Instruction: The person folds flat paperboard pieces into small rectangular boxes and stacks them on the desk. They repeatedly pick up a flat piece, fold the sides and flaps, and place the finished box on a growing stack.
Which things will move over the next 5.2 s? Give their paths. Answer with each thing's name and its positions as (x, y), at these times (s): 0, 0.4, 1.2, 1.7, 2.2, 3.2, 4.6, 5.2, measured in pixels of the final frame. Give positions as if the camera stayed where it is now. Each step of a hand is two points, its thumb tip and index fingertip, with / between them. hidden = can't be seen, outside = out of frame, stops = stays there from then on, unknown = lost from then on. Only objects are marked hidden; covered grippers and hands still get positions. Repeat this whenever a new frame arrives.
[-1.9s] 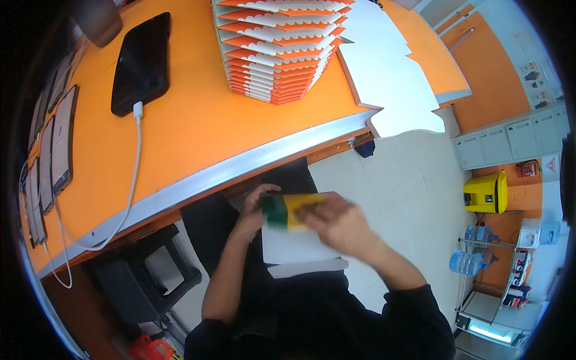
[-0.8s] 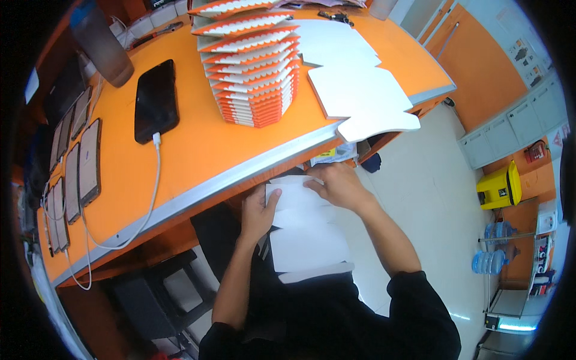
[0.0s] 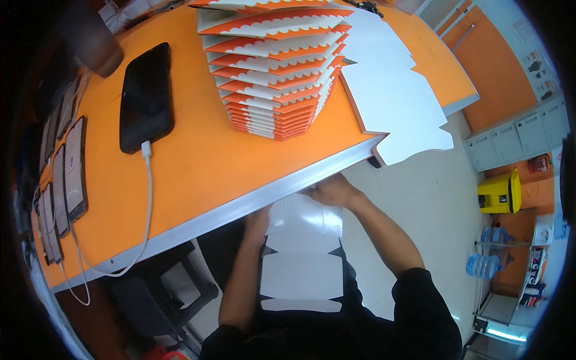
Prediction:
bunch of white paperboard box blanks with green, yellow and orange print: (303, 239) (306, 242) (306, 247) (305, 248) (305, 254) (310, 244) (309, 247) (305, 248)
left hand: (269, 196)/(268, 195) (271, 198)/(272, 195) (279, 197)/(279, 190) (282, 201)/(276, 192) (277, 203)/(287, 201) (277, 197)/(272, 195) (277, 202)/(273, 207) (269, 203)/(268, 207)
right hand: (298, 189)/(299, 177) (300, 200)/(302, 190) (337, 200)/(329, 188) (331, 208)/(322, 195) (315, 219)/(310, 206) (317, 194)/(325, 182) (309, 199)/(313, 191) (312, 198)/(318, 190)

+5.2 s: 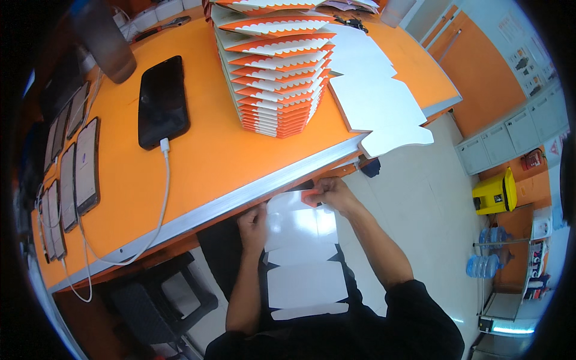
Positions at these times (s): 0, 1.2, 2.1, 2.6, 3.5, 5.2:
bunch of white paperboard box blanks with green, yellow and orange print: (303, 250) (309, 263) (326, 252) (327, 252) (326, 247) (325, 240)
left hand: (267, 208)/(266, 212) (284, 217)/(282, 216) (285, 241)/(288, 242) (286, 247)/(291, 251) (288, 269)/(295, 257) (288, 275)/(287, 267)
right hand: (308, 202)/(313, 195) (302, 213)/(308, 210) (322, 221)/(328, 211) (312, 232)/(311, 226) (306, 253)/(306, 232) (326, 271)/(318, 265)

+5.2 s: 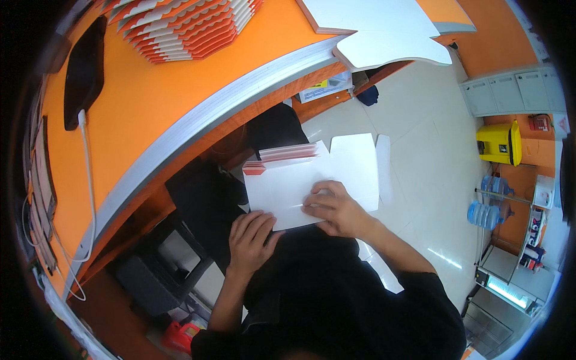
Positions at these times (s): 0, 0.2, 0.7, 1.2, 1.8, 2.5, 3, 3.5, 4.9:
bunch of white paperboard box blanks with green, yellow and orange print: (315, 182) (316, 179) (310, 173) (313, 171) (320, 171) (320, 163) (321, 163) (326, 171) (229, 210)
left hand: (275, 226)/(273, 218) (268, 223)/(268, 221) (268, 225)/(271, 220) (291, 204)/(279, 195) (292, 194)/(280, 178) (305, 196)/(296, 178) (307, 190)/(296, 178) (306, 207)/(306, 201) (195, 208)/(194, 199)
right hand: (318, 218)/(307, 212) (314, 214)/(309, 208) (299, 209)/(310, 196) (309, 200)/(310, 193) (311, 193)/(312, 159) (314, 200)/(310, 162) (316, 193)/(312, 158) (368, 153)/(386, 137) (249, 181)/(246, 162)

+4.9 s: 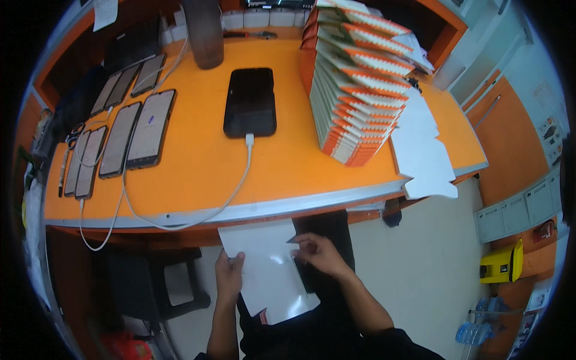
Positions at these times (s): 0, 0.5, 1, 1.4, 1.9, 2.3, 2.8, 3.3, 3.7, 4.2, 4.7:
bunch of white paperboard box blanks with green, yellow and orange print: (268, 267) (258, 272) (254, 273) (254, 274) (260, 276) (250, 276) (262, 274) (259, 275) (259, 278) stops
left hand: (242, 252)/(241, 246) (237, 274)/(229, 265) (236, 274)/(224, 263) (236, 273)/(225, 263) (235, 272)/(225, 261) (229, 275)/(228, 276) (237, 288)/(244, 261) (243, 285)/(244, 274) (252, 287)/(249, 275) (232, 264)/(238, 265) (232, 263)/(234, 272)
right hand: (295, 252)/(296, 238) (279, 257)/(283, 249) (279, 257)/(275, 250) (272, 256)/(273, 249) (263, 264)/(269, 262) (264, 264)/(268, 262) (267, 263)/(262, 261) (265, 272)/(266, 269) (265, 273)/(274, 269) (267, 247)/(272, 250) (261, 243)/(264, 242)

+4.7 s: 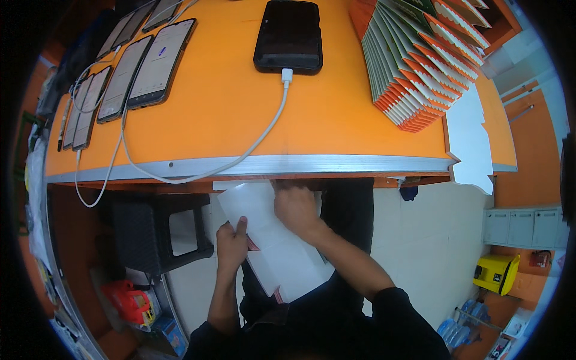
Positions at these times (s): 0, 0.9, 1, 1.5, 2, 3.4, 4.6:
bunch of white paperboard box blanks with green, yellow and orange print: (274, 237) (244, 226) (244, 226) (251, 241) (251, 242) (264, 234) (257, 246)
left hand: (242, 217)/(243, 226) (227, 208)/(223, 202) (225, 207)/(219, 197) (238, 215)/(221, 197) (213, 216)/(228, 212) (239, 213)/(243, 191) (237, 205)/(231, 189)
right hand: (277, 198)/(280, 196) (263, 195)/(264, 193) (260, 198)/(263, 196) (273, 206)/(275, 203) (279, 216)/(269, 208) (299, 184)/(307, 168) (281, 194)/(287, 185)

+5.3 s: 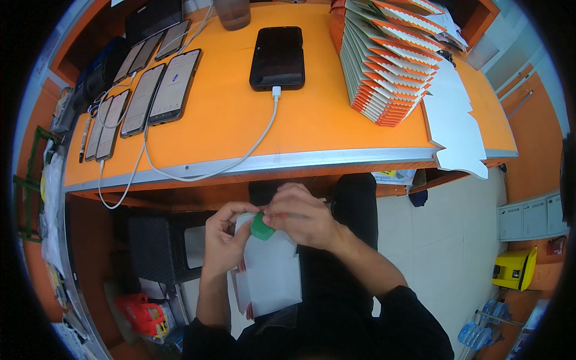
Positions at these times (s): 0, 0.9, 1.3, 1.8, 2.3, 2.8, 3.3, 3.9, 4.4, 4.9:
bunch of white paperboard box blanks with green, yellow and orange print: (270, 256) (269, 257) (270, 256) (270, 257) (270, 251) (269, 241) (270, 249) (275, 245) (287, 254) (379, 251)
left hand: (254, 223)/(256, 209) (272, 233)/(272, 211) (274, 230)/(275, 216) (273, 231)/(272, 223) (263, 226)/(259, 213) (260, 234)/(244, 194) (235, 226)/(239, 207) (236, 253)/(240, 229) (236, 261)/(244, 235) (317, 266)/(327, 230)
right hand: (270, 223)/(263, 219) (275, 228)/(273, 220) (286, 231)/(283, 213) (278, 231)/(279, 224) (293, 215)/(294, 208) (289, 197)/(296, 187) (288, 205)/(289, 196) (302, 210)/(298, 184) (313, 222)/(311, 199) (450, 228)/(455, 215)

